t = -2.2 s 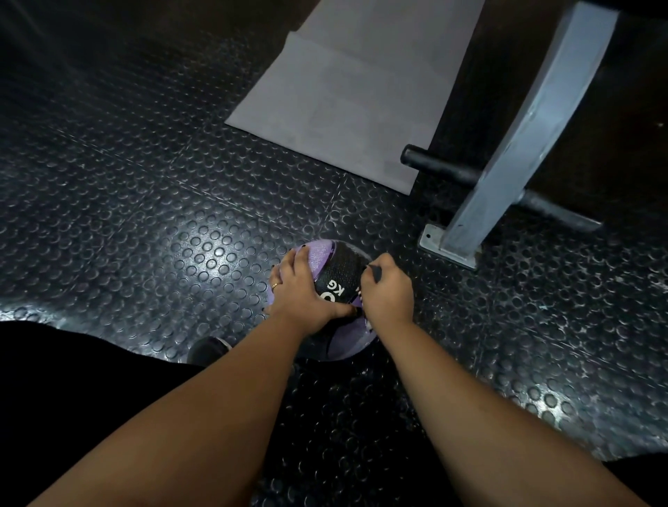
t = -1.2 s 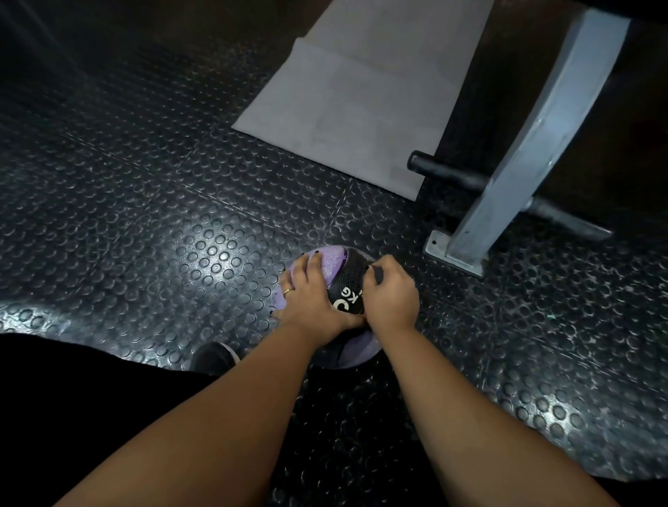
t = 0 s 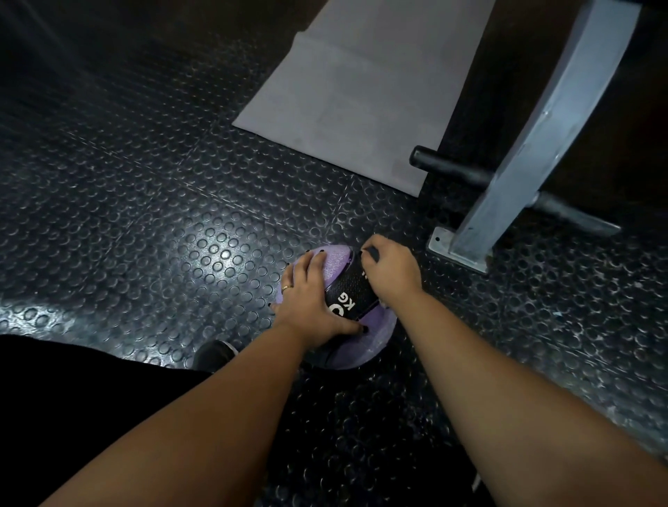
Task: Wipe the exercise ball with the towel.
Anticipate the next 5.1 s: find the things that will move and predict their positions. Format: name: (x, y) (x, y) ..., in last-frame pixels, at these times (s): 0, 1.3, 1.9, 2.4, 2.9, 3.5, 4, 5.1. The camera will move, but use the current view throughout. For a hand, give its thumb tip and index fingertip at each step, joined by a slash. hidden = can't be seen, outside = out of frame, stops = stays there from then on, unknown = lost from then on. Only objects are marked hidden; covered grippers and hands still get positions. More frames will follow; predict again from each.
purple and black medicine ball: (336, 307) (321, 335) (316, 340) (315, 340) (315, 338) (315, 339) (315, 341) (315, 336)
dark gray towel with white stripes: (372, 259) (352, 316) (360, 298) (352, 297) (353, 299) (352, 278) (349, 307) (343, 325)
left hand: (364, 326)/(322, 248) (350, 367)/(293, 275) (343, 375)/(293, 280) (341, 376)/(291, 282) (345, 372)/(294, 278) (346, 371)/(295, 277) (345, 374)/(293, 281) (346, 363)/(296, 274)
right hand: (368, 251)/(366, 251) (343, 311)/(344, 307) (352, 291)/(349, 287) (345, 288)/(344, 285) (344, 293)/(343, 287) (349, 272)/(344, 272) (341, 300)/(339, 294) (335, 321)/(337, 314)

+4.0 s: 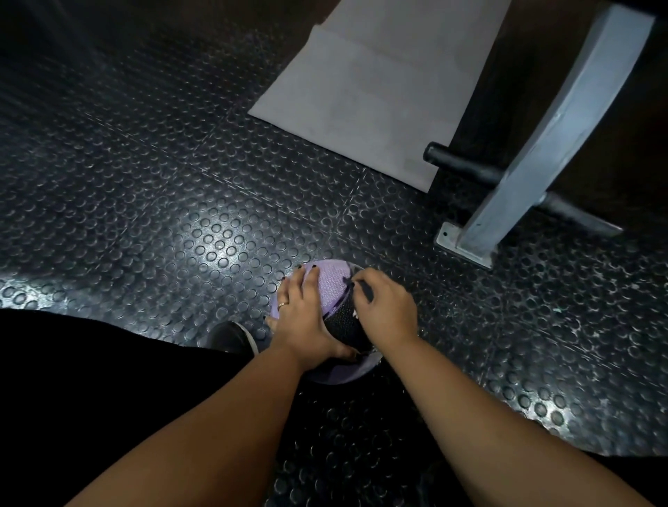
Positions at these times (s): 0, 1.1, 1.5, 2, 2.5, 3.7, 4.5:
purple and black medicine ball: (331, 322) (331, 316) (336, 314) (336, 307) (330, 305) (323, 299) (322, 302)
dark gray towel with white stripes: (364, 291) (359, 307) (378, 262) (379, 284) (377, 289) (357, 284) (365, 274)
left hand: (359, 353)/(311, 264) (361, 342)/(314, 258) (368, 338)/(319, 257) (369, 316)/(315, 246) (357, 303)/(299, 251) (351, 318)/(328, 245) (352, 331)/(327, 250)
right hand: (357, 284)/(355, 279) (352, 303)/(353, 297) (381, 258)/(377, 258) (374, 276)/(373, 272) (373, 280)/(373, 278) (363, 291)/(349, 269) (365, 269)/(361, 258)

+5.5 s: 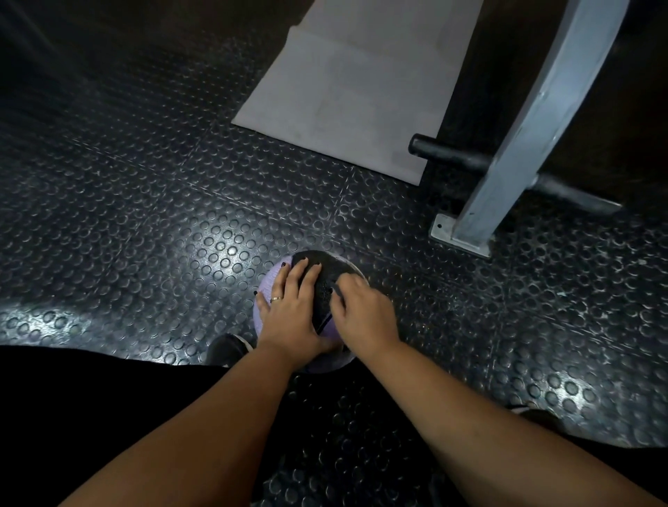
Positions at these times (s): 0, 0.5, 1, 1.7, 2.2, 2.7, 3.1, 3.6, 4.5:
purple and black medicine ball: (313, 310) (316, 312) (308, 326) (310, 332) (314, 330) (311, 326) (315, 329) (310, 324) (321, 327)
dark gray towel with white stripes: (339, 295) (394, 296) (409, 287) (353, 308) (352, 307) (344, 304) (348, 288) (344, 300) (370, 291)
left hand: (342, 333)/(315, 261) (354, 344)/(326, 266) (299, 277)/(296, 275) (323, 296)/(316, 297) (331, 307)/(325, 299) (322, 295)/(312, 293) (331, 306)/(320, 302) (322, 288)/(312, 289) (340, 289)/(328, 293)
right hand: (334, 291)/(342, 295) (389, 259)/(391, 267) (415, 270)/(400, 275) (347, 328)/(347, 301) (366, 317)/(342, 287) (358, 311)/(340, 286) (362, 286)/(344, 268) (355, 298)/(340, 274) (381, 288)/(357, 278)

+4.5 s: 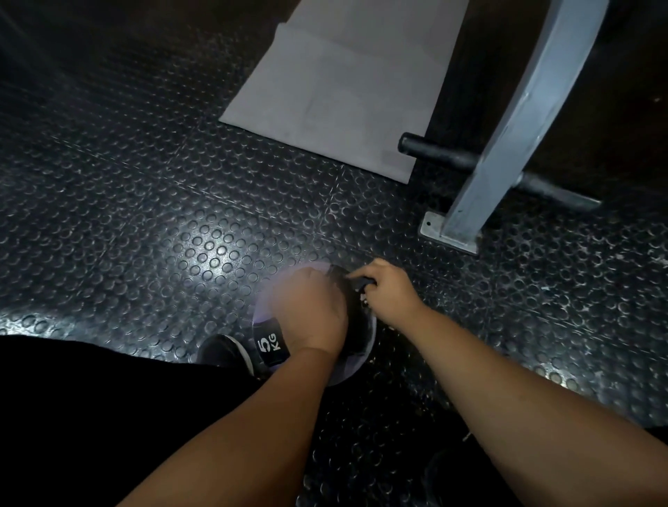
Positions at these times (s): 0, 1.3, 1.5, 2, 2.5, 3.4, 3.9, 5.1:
purple and black medicine ball: (314, 325) (373, 356) (372, 354) (359, 354) (347, 366) (348, 360) (381, 325) (372, 304)
dark gray towel with white stripes: (362, 289) (434, 333) (428, 322) (416, 340) (424, 390) (419, 334) (453, 287) (482, 249)
left hand: (333, 287)/(321, 291) (372, 319)/(340, 303) (368, 312)/(341, 301) (344, 302)/(331, 292) (323, 315)/(318, 302) (311, 312)/(311, 319) (345, 274)/(336, 283) (394, 327)/(314, 292)
right hand: (373, 285)/(350, 275) (430, 319)/(417, 305) (428, 318)/(410, 300) (425, 352)/(404, 326) (442, 375)/(438, 375) (428, 328)/(422, 338) (459, 286)/(457, 284) (473, 248)/(478, 240)

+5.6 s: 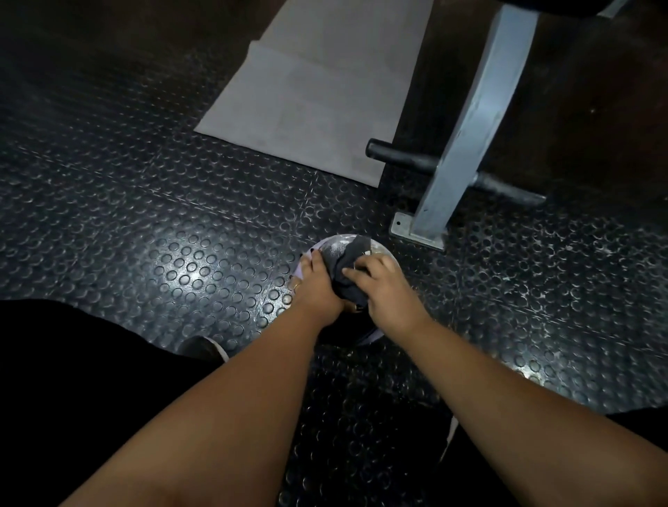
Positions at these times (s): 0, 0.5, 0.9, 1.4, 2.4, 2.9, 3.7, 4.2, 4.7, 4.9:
dark gray towel with white stripes: (353, 270) (379, 255) (376, 285) (377, 281) (378, 286) (372, 283) (366, 270) (361, 267) (372, 270) (362, 270)
left hand: (351, 305)/(312, 248) (357, 300)/(308, 243) (371, 312)/(322, 241) (373, 307)/(331, 240) (375, 308)/(328, 238) (369, 306)/(321, 238) (377, 308)/(324, 239) (367, 310)/(317, 239) stops
right hand: (371, 291)/(349, 268) (397, 270)/(375, 235) (394, 302)/(369, 281) (386, 301)/(368, 268) (397, 305)/(370, 283) (373, 304)/(366, 289) (377, 292)/(363, 271) (372, 286)/(355, 267) (380, 285)/(362, 267) (359, 319)/(351, 278)

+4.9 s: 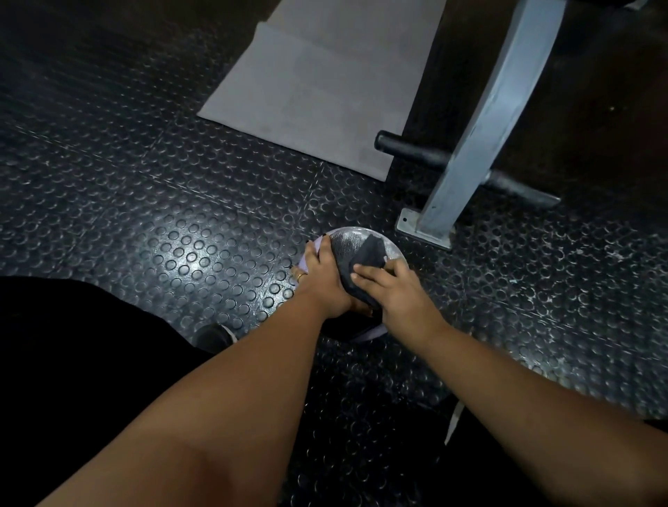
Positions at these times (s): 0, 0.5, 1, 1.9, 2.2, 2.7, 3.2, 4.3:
dark gray towel with white stripes: (366, 269) (369, 269) (364, 267) (382, 217) (422, 232) (373, 261) (376, 265) (355, 254)
left hand: (371, 307)/(325, 234) (372, 308)/(326, 234) (378, 306)/(327, 233) (380, 312)/(332, 232) (380, 303)/(327, 230) (365, 284)/(324, 228) (375, 299)/(326, 232) (363, 293)/(320, 229)
right hand: (362, 320)/(355, 277) (377, 306)/(358, 272) (381, 275)/(358, 252) (379, 206)/(381, 192) (416, 223)/(434, 222) (368, 275)/(370, 260) (385, 278)/(373, 258) (373, 276)/(356, 256)

